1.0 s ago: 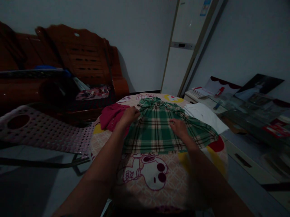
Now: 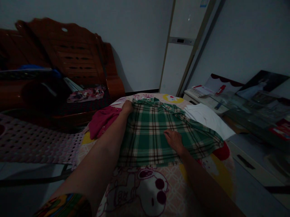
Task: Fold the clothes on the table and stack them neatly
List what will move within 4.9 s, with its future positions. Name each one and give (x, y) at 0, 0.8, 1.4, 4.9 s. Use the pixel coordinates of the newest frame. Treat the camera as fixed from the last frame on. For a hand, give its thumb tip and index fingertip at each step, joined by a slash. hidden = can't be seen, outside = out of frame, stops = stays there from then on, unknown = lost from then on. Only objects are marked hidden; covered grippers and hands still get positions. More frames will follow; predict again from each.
green plaid shirt: (159, 130) (161, 131) (160, 131) (170, 129)
right hand: (165, 134)/(164, 133) (169, 131)/(166, 130) (175, 106)/(173, 104) (167, 152)/(164, 153)

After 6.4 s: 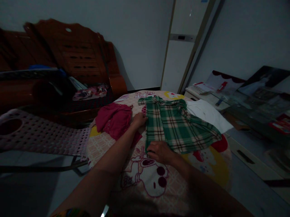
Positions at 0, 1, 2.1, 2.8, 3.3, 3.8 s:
left hand: (146, 117)/(146, 118) (163, 127)/(163, 119) (180, 114)/(182, 110) (167, 101)/(166, 102) (160, 108)/(164, 105) (161, 112)/(165, 108)
right hand: (147, 154)/(148, 153) (187, 125)/(184, 125) (208, 126)/(205, 126) (192, 125)/(189, 124) (171, 134)/(169, 137) (181, 115)/(180, 108)

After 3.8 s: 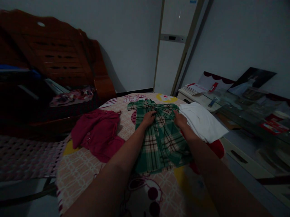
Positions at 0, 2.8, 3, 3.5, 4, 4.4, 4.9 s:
left hand: (153, 117)/(157, 112) (155, 115)/(157, 108) (154, 115)/(157, 108) (155, 116)/(158, 110) (156, 117)/(158, 110) (156, 116)/(156, 109) (169, 121)/(171, 122)
right hand: (175, 119)/(174, 112) (170, 115)/(172, 113) (172, 116)/(173, 116) (175, 115)/(175, 114) (169, 109)/(170, 108) (171, 108)/(170, 107) (187, 137)/(182, 136)

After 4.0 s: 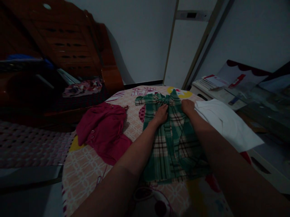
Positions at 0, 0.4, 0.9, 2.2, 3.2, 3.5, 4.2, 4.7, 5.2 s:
left hand: (166, 114)/(169, 106) (166, 113)/(167, 105) (183, 122)/(185, 123) (183, 148)/(184, 150) (182, 162)/(188, 162) (181, 164)/(188, 167) (167, 141)/(172, 143) stops
right hand: (181, 105)/(182, 104) (184, 105)/(184, 104) (203, 142)/(197, 140) (201, 149)/(199, 148) (212, 167)/(208, 162) (212, 168)/(207, 162) (197, 128)/(198, 131) (195, 125)/(195, 127) (184, 104)/(183, 104)

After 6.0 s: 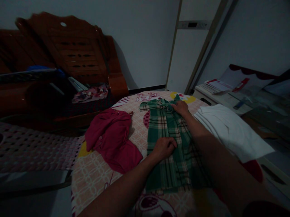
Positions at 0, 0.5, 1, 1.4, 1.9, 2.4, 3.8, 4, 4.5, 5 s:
green plaid shirt: (173, 137) (173, 137) (173, 137) (172, 136) (171, 137) (170, 136) (177, 138) (177, 137) (177, 140) (178, 145)
left hand: (172, 146)/(177, 148) (173, 146)/(177, 148) (173, 146)/(177, 147) (173, 146)/(178, 147) (169, 141)/(175, 135) (150, 126)/(153, 122) (178, 190)/(179, 178) (180, 182)/(177, 177) (175, 187)/(183, 191) (168, 200)/(174, 203)

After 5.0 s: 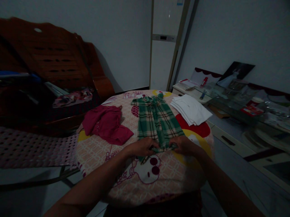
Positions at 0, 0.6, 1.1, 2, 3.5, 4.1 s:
green plaid shirt: (158, 122) (156, 115) (153, 112) (151, 130) (154, 135) (152, 135)
left hand: (153, 154)/(157, 155) (143, 115)/(149, 113) (145, 129)/(149, 126) (141, 122)/(143, 122) (132, 110)/(132, 109) (129, 106)/(129, 106)
right hand: (176, 149)/(170, 146) (175, 113)/(171, 112) (172, 124)/(167, 123) (166, 136)/(164, 138) (169, 103)/(169, 103) (156, 102)/(155, 102)

